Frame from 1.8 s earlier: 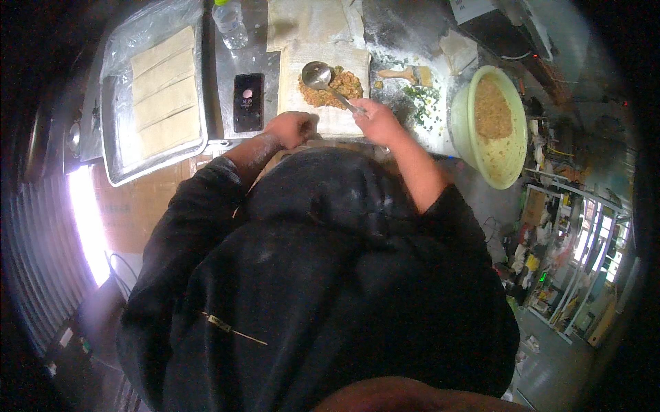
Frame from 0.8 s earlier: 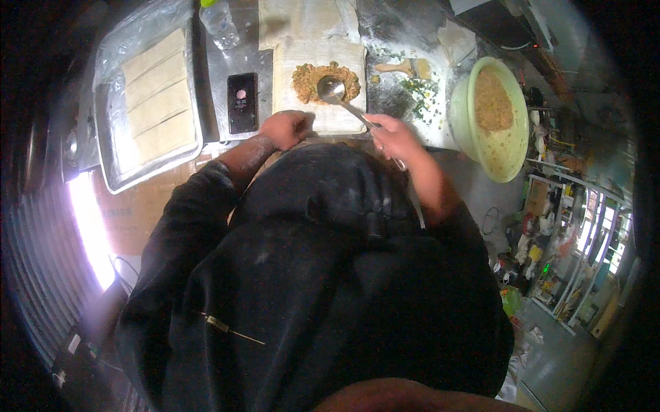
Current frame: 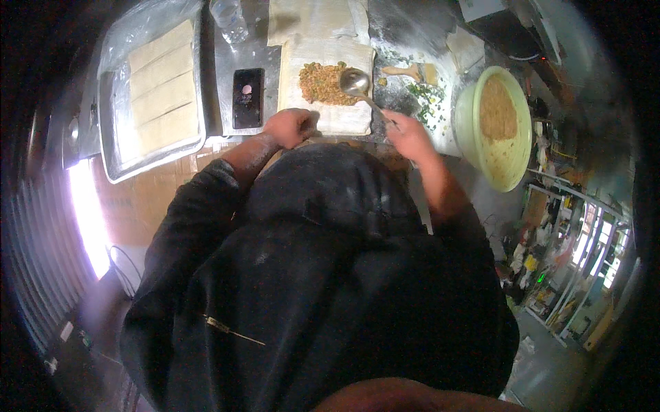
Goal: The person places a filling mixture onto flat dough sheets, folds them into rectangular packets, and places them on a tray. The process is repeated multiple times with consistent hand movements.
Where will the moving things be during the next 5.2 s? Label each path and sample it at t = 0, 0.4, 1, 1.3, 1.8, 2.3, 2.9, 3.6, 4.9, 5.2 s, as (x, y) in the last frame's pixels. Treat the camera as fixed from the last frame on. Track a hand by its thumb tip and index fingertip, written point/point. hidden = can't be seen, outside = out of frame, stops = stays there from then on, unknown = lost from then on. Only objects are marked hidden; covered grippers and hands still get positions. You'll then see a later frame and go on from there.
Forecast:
metal ladle: (374, 106) (335, 90) (374, 91) (367, 79) (347, 85) (360, 115) (377, 99) (384, 106) (487, 160) (490, 161)
left hand: (314, 133)/(309, 125) (314, 131)/(311, 123) (315, 131)/(310, 124) (316, 132)/(309, 125) (315, 129)/(311, 124) (314, 130)/(308, 125) (313, 132)/(309, 125) (311, 129)/(309, 122) (302, 124)/(299, 112) (304, 104)/(302, 97)
right hand: (385, 124)/(380, 110) (356, 108)/(352, 93) (384, 110)/(381, 96) (377, 109)/(367, 88) (368, 118)/(355, 97) (378, 145)/(366, 125) (384, 127)/(378, 106) (394, 142)/(391, 122) (486, 131)/(492, 123) (364, 131)/(366, 116)

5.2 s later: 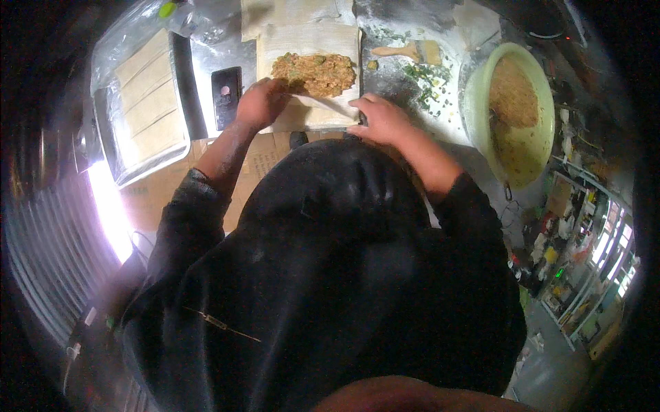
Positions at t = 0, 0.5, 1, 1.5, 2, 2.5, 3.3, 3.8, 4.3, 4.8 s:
wooden pastry brush: (410, 50) (410, 50) (410, 50) (410, 50) (410, 50) (410, 50) (411, 50) (439, 40) (473, 56) (416, 96)
left hand: (286, 98)/(283, 90) (290, 64)/(284, 47) (314, 97)/(308, 64) (312, 105)/(305, 69) (297, 45)/(294, 27) (285, 39)/(285, 36) (287, 51)/(282, 38) (308, 107)/(305, 98) stops
right hand: (352, 122)/(355, 104) (349, 67)/(362, 65) (322, 99)/(321, 65) (318, 107)/(315, 73) (340, 48)/(339, 28) (344, 36)/(339, 24) (403, 58)/(397, 48) (435, 43)/(439, 37) (474, 54)/(485, 55) (420, 93)/(426, 90)

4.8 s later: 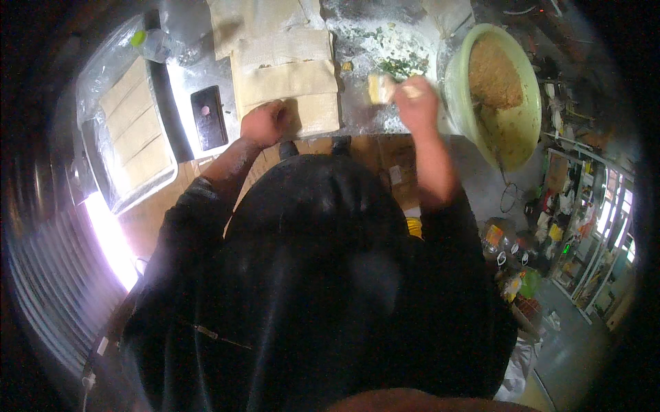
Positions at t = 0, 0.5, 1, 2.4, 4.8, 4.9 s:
wooden pastry brush: (393, 91) (394, 99) (259, 33) outside stops
pale dough sheet: (288, 88) (288, 88) (288, 88) (286, 91) (284, 122) (280, 125)
left hand: (289, 117)/(285, 110) (289, 120)/(284, 115) (286, 100)/(281, 73) (251, 52)/(252, 45) (247, 122)/(248, 109) (236, 122)/(242, 107)
right hand: (398, 87)/(404, 83) (393, 90)/(396, 90) (256, 36)/(264, 27) (351, 1)/outside (338, 109)/(338, 97) (344, 106)/(341, 93)

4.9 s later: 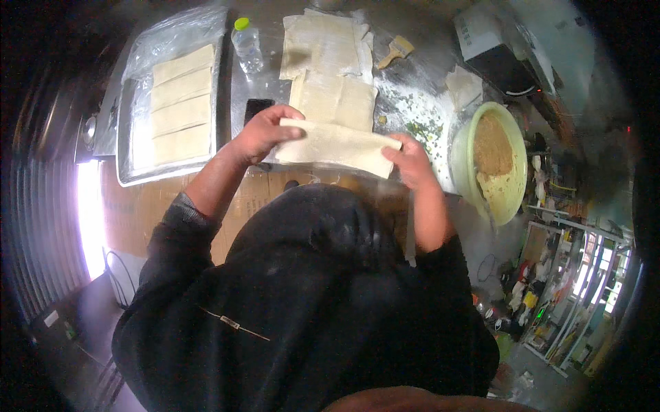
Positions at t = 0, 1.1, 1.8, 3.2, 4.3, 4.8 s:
pale dough sheet: (336, 146) (277, 175) (130, 194) (136, 128) (140, 142) (140, 142)
left hand: (299, 132)/(304, 123) (245, 173)/(249, 171) (112, 186)/(135, 159) (155, 137)/(146, 127) (302, 146)/(299, 136) (300, 92)/(297, 93)
right hand: (382, 147)/(379, 137) (316, 156)/(311, 143) (274, 139)/(278, 132) (355, 194)/(359, 194) (356, 134)/(358, 133) (372, 111)/(374, 106)

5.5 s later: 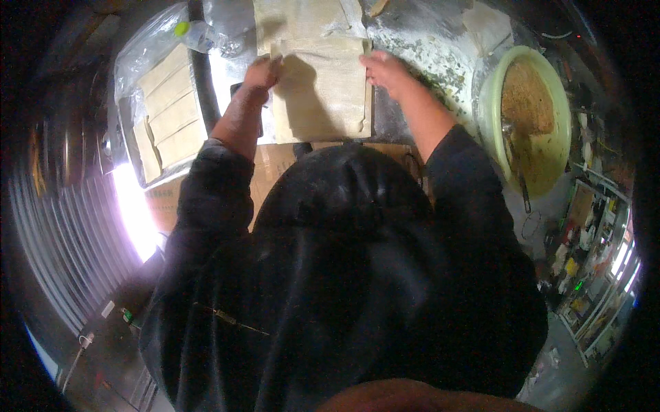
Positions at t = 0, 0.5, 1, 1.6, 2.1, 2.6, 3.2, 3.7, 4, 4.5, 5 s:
metal ladle: (516, 167) (516, 167) (516, 167) (516, 167) (515, 162) (512, 155) (520, 142) (506, 132) (510, 123) (504, 132) (504, 151)
left hand: (279, 59)/(277, 60) (284, 79)/(278, 78) (281, 83)/(276, 80) (282, 106)/(274, 105) (323, 122)/(321, 122) (314, 114)/(313, 117) (305, 121)/(302, 113) (308, 109)/(301, 118) (308, 103)/(305, 118) (309, 110)/(302, 116) (305, 105)/(303, 117)
right hand: (357, 56)/(368, 54) (360, 88)/(365, 88) (366, 92)/(372, 89) (364, 116)/(369, 104) (508, 178)/(517, 174) (522, 188)/(525, 185) (520, 166)/(523, 146) (510, 161)/(509, 139) (512, 152)/(511, 132) (511, 166)/(508, 148) (511, 176)/(509, 159)

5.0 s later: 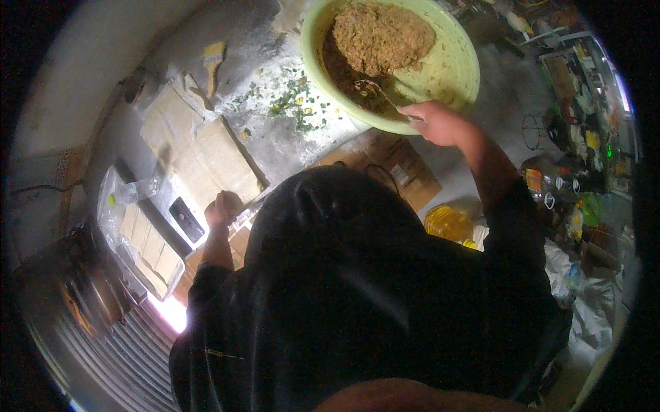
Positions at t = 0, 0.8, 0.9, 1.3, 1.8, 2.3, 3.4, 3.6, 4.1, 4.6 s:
metal ladle: (392, 103) (403, 97) (406, 95) (413, 88) (412, 75) (261, 153) (240, 157) (231, 176) (230, 181) (222, 170)
portion of brown filling: hidden (358, 79) (363, 75) (371, 62) (353, 51) (209, 156) (205, 178) stops
left hand: (221, 192)/(229, 200) (221, 192)/(230, 201) (221, 191)/(230, 200) (221, 192)/(230, 200) (225, 192)/(232, 198) (230, 199)/(238, 200) (225, 203)/(231, 205) stops
right hand: (411, 121)/(398, 107) (430, 112)/(415, 102) (431, 109)/(416, 99) (439, 107)/(426, 95) (436, 96)/(419, 77) (273, 177)/(262, 159) (244, 180)/(242, 166) (236, 190)/(233, 181) (239, 193)/(232, 182) (230, 185)/(223, 173)

